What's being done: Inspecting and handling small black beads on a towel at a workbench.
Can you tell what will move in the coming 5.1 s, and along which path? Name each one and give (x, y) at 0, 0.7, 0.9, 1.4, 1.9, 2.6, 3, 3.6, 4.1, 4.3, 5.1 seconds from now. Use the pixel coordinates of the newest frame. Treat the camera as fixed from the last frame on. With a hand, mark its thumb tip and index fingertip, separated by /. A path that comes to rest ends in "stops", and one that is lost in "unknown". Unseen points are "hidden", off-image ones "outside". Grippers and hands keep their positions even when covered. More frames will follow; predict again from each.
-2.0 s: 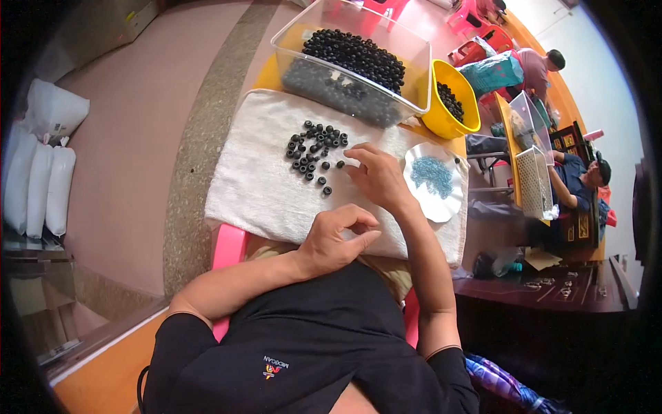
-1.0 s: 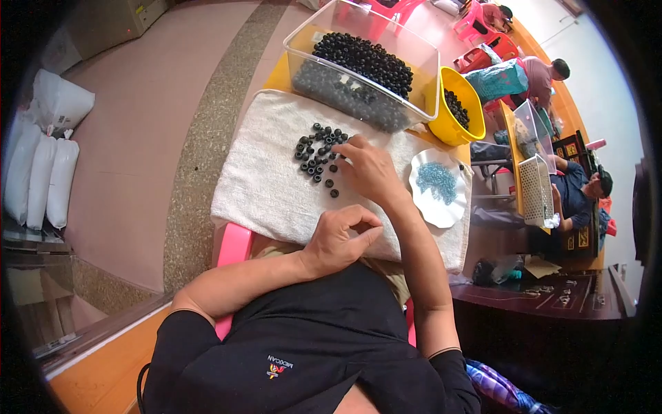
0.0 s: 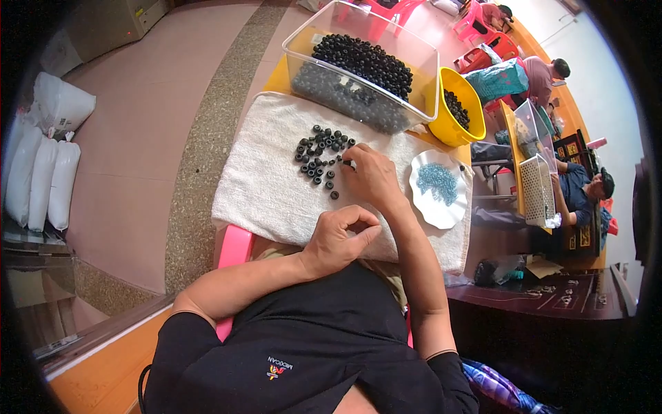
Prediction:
black bead: (348, 162) (368, 190) (364, 195) (363, 199) (366, 205) (369, 213) (369, 214) (369, 215) (369, 215) (369, 214) (376, 222)
left hand: (377, 228)/(375, 226) (364, 203)/(363, 197) (364, 204)/(365, 199) (354, 200)/(357, 194) (359, 206)/(358, 201) (366, 215)/(364, 209) unknown
right hand: (348, 166)/(347, 157) (373, 184)/(365, 183) (370, 191)/(361, 190) (364, 205)/(361, 195) (371, 218)/(375, 205) (437, 203)/(439, 198) (436, 205)/(436, 202) (430, 213)/(429, 211) (429, 220)/(428, 213) (427, 223)/(427, 216) (383, 230)/(381, 223)

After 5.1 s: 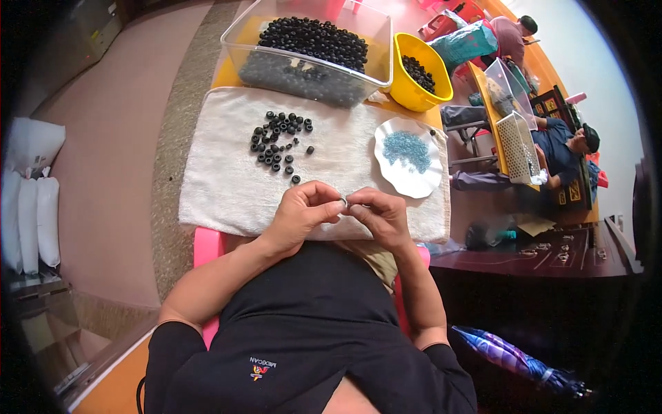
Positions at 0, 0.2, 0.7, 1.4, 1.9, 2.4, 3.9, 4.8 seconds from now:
black bead: (342, 201) (347, 206) (345, 202) (347, 204) (340, 191) (342, 195) (339, 193) (332, 192)
left hand: (338, 204)/(338, 197) (342, 210)/(342, 203) (340, 210)/(342, 201) (343, 210)/(342, 204) (333, 196)/(330, 189) (339, 202)/(336, 193) (337, 200)/(333, 194) (329, 197)/(325, 191)
right hand: (352, 209)/(349, 202) (352, 211)/(347, 206) (349, 201)/(343, 199) (351, 203)/(345, 201) (342, 187)/(339, 175) (302, 147)/(302, 139) (336, 165)/(333, 161) (333, 172)/(335, 169)

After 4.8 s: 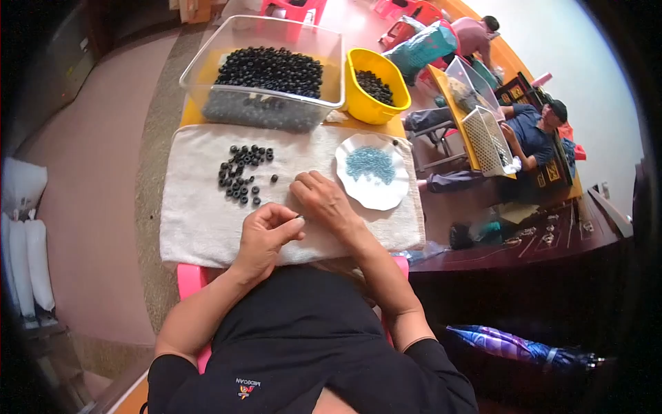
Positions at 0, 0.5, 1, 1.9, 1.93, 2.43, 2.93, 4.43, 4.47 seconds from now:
right hand: (302, 196)/(303, 193) (305, 193)/(302, 186) (311, 209)/(308, 201) (308, 215)/(306, 209) (308, 216)/(306, 209) (307, 217)/(305, 214) (310, 218)/(308, 215) (301, 221)/(300, 201) (301, 220)/(300, 201)

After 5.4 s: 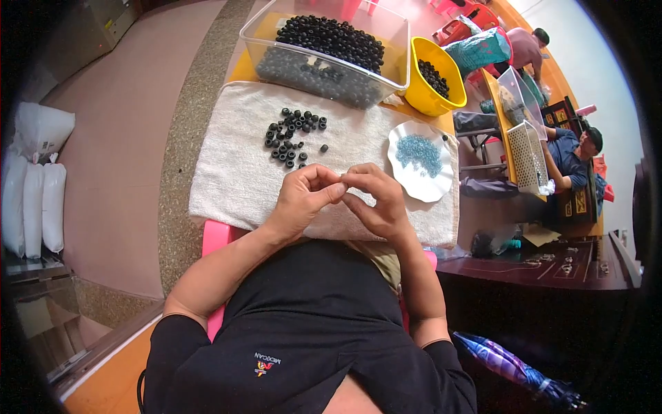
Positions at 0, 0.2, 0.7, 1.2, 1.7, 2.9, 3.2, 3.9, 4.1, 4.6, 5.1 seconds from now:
left hand: (341, 188)/(339, 183) (343, 190)/(342, 186) (342, 186)/(341, 184) (342, 188)/(340, 185) (340, 182)/(341, 182) (335, 185)/(336, 186) (339, 189)/(340, 190) (344, 199)/(346, 190) (343, 200)/(344, 192) (340, 196)/(341, 191) (347, 203)/(346, 197)
right hand: (345, 196)/(347, 179) (352, 192)/(349, 183) (351, 189)/(349, 181) (351, 187)/(350, 183) (352, 185)/(353, 180) (341, 196)/(349, 179) (343, 200)/(349, 184) (461, 83)/(465, 76) (441, 75)/(442, 67) (361, 74)/(356, 64) (323, 124)/(316, 114)

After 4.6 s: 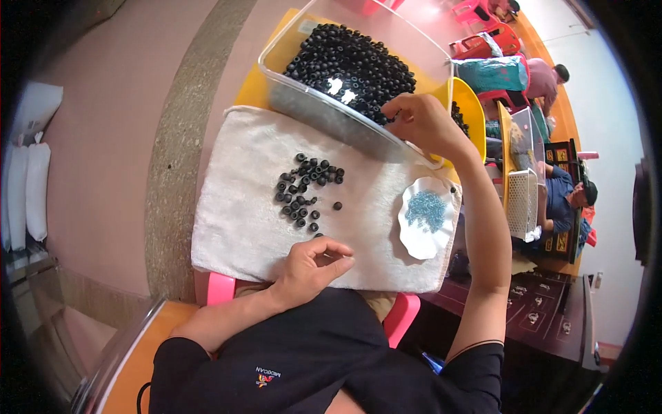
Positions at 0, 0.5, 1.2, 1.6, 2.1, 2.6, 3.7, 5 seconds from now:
black bead: (337, 206) (337, 206) (338, 210) (350, 235) (349, 254) (349, 251) (352, 251) (365, 272)
left hand: (348, 263)/(350, 255) (354, 269)/(353, 261) (353, 265)/(352, 259) (339, 243)/(340, 235) (343, 251)/(344, 245) (346, 255)/(344, 248) (349, 256)/(346, 250) (361, 273)/(364, 274)
right hand: (392, 127)/(388, 111) (345, 194)/(340, 185) (342, 217)/(341, 209) (349, 243)/(354, 231) (347, 265)/(354, 253) (398, 246)/(403, 239) (422, 231)/(421, 223) (368, 277)/(375, 276)

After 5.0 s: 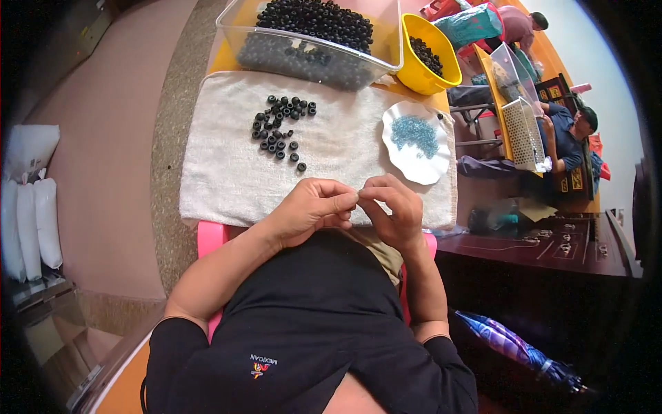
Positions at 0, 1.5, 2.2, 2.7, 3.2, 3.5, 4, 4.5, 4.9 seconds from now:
right hand: (361, 199)/(366, 193) (359, 193)/(358, 185) (357, 195)/(356, 185) (357, 196)/(357, 188) (355, 201)/(354, 192) (355, 200)/(353, 193) (358, 195)/(353, 192) (357, 197)/(355, 193) (361, 204)/(359, 199)

